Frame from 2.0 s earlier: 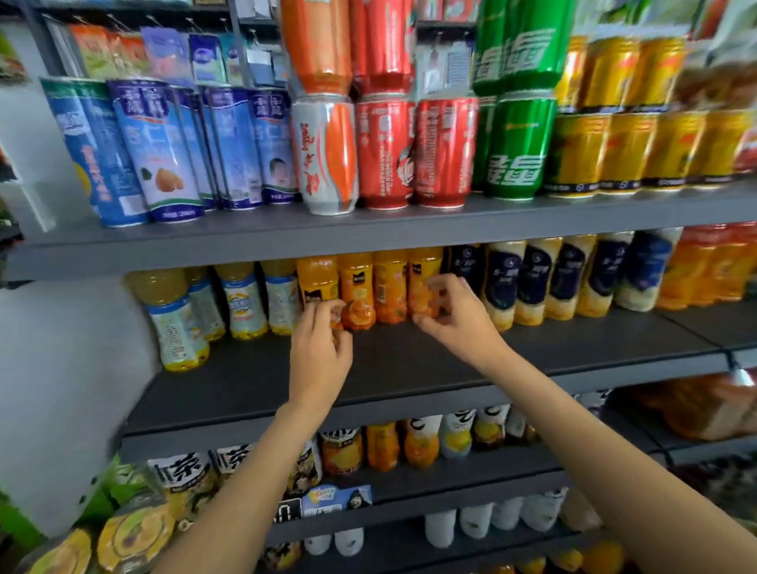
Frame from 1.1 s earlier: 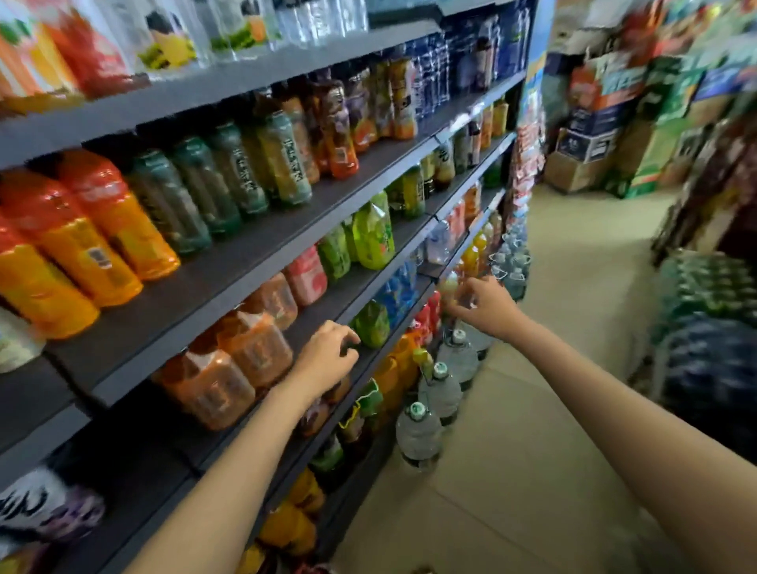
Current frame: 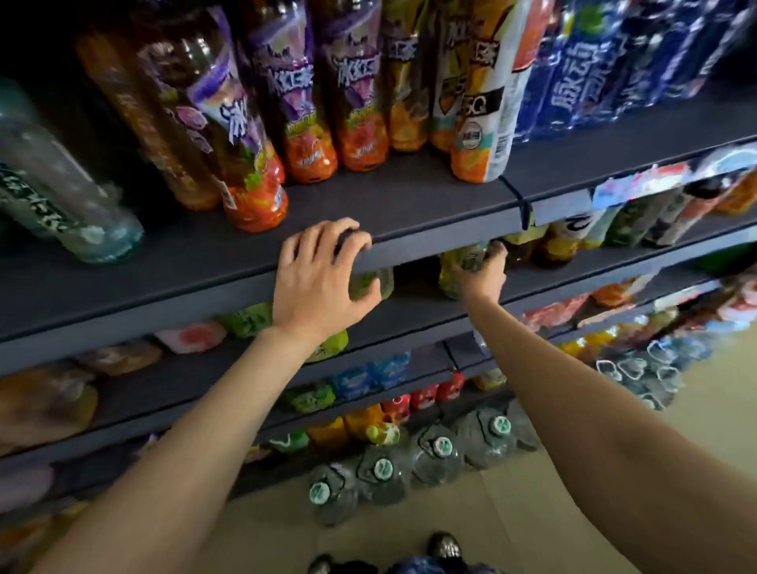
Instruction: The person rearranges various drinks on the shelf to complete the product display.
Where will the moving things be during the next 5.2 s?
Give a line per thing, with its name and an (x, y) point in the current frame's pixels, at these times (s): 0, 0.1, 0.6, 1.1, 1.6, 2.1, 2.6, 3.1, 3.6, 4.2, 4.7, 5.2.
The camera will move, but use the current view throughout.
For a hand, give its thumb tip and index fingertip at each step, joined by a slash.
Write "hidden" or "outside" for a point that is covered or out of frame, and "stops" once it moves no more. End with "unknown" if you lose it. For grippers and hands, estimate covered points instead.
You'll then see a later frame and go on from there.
green-label jasmine tea bottle: (461, 267) (460, 269) (431, 338) (59, 234) outside outside outside outside outside stops
green-label jasmine tea bottle: (59, 189) (59, 189) (59, 189) (59, 189) (59, 189) (74, 167) (139, 148) (49, 165) (41, 169) stops
left hand: (372, 276)/(359, 245) (372, 279)/(358, 245) (368, 289)/(360, 244) (87, 327)/(71, 268) (15, 311)/outside outside outside (16, 253)/outside (92, 280)/(71, 247) (576, 227)/(592, 195) (712, 184)/(717, 157) (706, 184)/(701, 164)
right hand: (448, 257)/(490, 242) (448, 253)/(478, 238) (429, 362)/(435, 310) (36, 303)/(67, 174) outside (72, 254)/(131, 187) (131, 233)/(184, 186) (80, 249)/(117, 196) (256, 258)/(269, 200) (743, 229)/outside (744, 231)/outside (687, 204)/(701, 177)

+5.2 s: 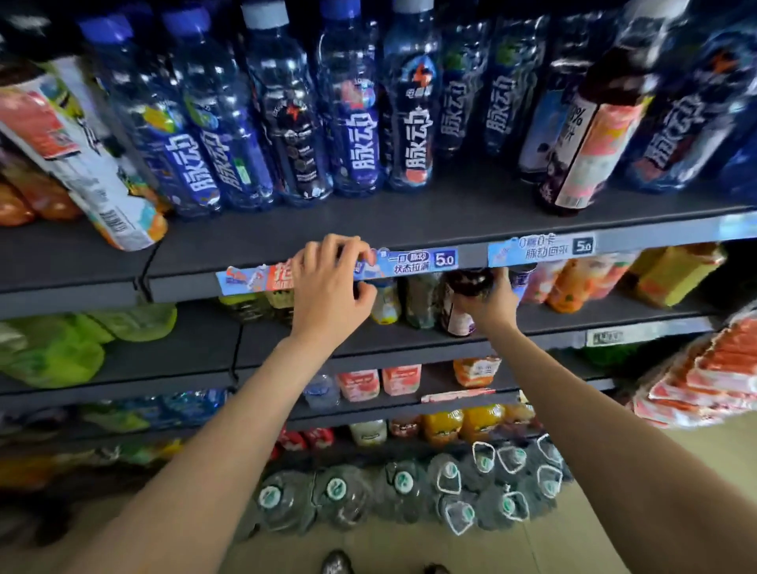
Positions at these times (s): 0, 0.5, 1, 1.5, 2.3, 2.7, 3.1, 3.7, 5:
dark purple juice bottle with white cap: (462, 302) (409, 364) outside hidden hidden outside outside outside hidden
left hand: (359, 284)/(362, 262) (319, 313)/(326, 281) outside outside outside outside outside outside (200, 330)/(215, 288)
right hand: (453, 295)/(484, 268) (392, 375)/(413, 332) outside unknown

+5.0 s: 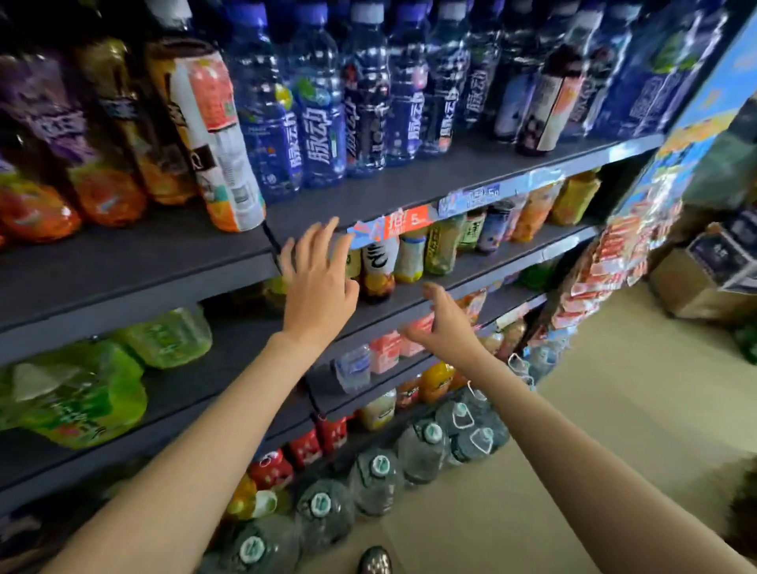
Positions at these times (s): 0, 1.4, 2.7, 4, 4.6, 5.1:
white-label iced tea bottle with black cap: (378, 267) outside hidden hidden hidden hidden
left hand: (338, 287)/(344, 246) outside unknown
right hand: (399, 326)/(422, 284) outside outside outside outside outside

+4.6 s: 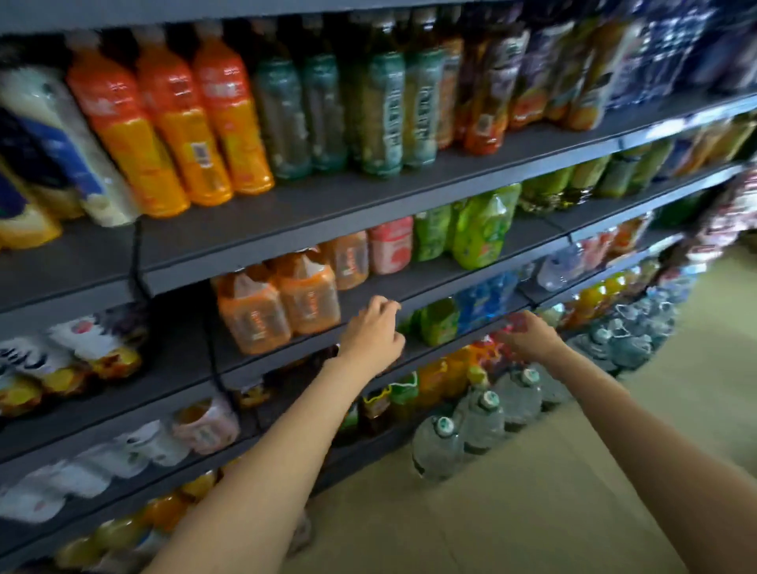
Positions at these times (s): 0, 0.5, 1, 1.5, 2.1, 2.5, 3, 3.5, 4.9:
green-label jasmine tea bottle: hidden (647, 161) (647, 161) (647, 161) (658, 160) (669, 116) (513, 90) (379, 122) (323, 113)
left hand: (398, 327)/(398, 301) (610, 284)/(600, 278) (669, 157)/(679, 136) (652, 151)/(662, 119) (658, 144)/(667, 116) (609, 151)/(601, 123) (489, 171)/(466, 137) (419, 162)/(376, 147) (505, 193)/(490, 176)
right hand: (495, 333)/(500, 326) (728, 287)/(747, 289) (706, 181)/(716, 186) (664, 162)/(670, 152) (658, 169)/(660, 155) (684, 125)/(670, 107) (537, 97)/(526, 62) (405, 121)/(398, 100) (532, 159)/(520, 138)

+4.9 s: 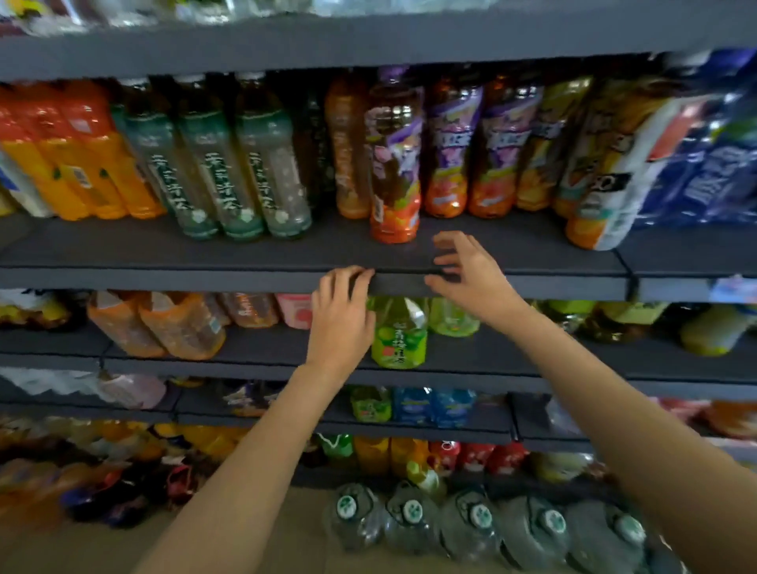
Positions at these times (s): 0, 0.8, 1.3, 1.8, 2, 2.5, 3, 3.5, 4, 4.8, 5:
yellow drink bottle with pale blue label: (713, 329) (722, 320) (712, 343) (385, 365) (95, 311) outside outside outside outside outside outside
left hand: (363, 310)/(365, 279) (702, 339)/(722, 269) (696, 330)/(715, 275) (236, 398)/(220, 346) outside outside outside outside outside outside outside
right hand: (424, 277)/(430, 241) (703, 322)/(737, 314) (688, 367)/(706, 361) (379, 418)/(383, 384) (88, 376)/(95, 299) outside outside outside outside outside outside

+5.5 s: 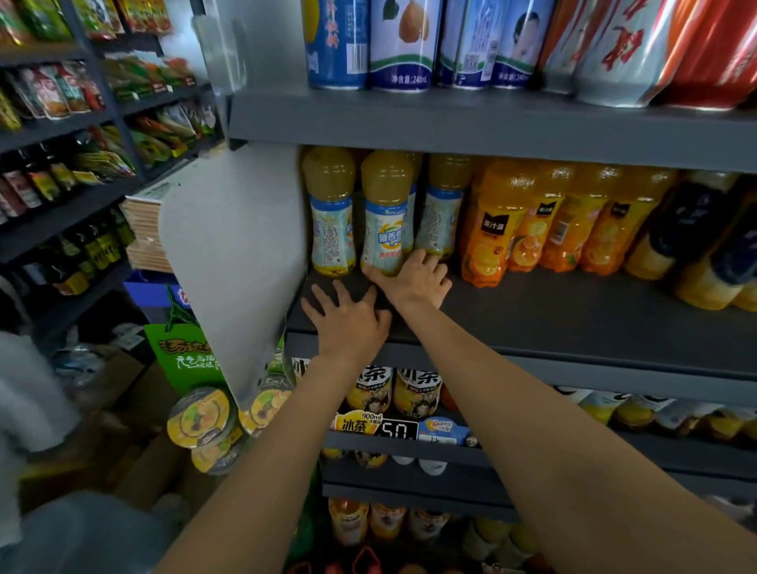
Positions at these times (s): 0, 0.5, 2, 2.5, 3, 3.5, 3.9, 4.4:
yellow drink bottle with pale blue label: (386, 213) (403, 218) hidden hidden hidden hidden hidden hidden
left hand: (380, 307)/(371, 280) (471, 312)/(457, 294) outside outside outside outside outside outside
right hand: (365, 266)/(419, 251) (569, 353)/(564, 325) outside outside outside outside outside outside

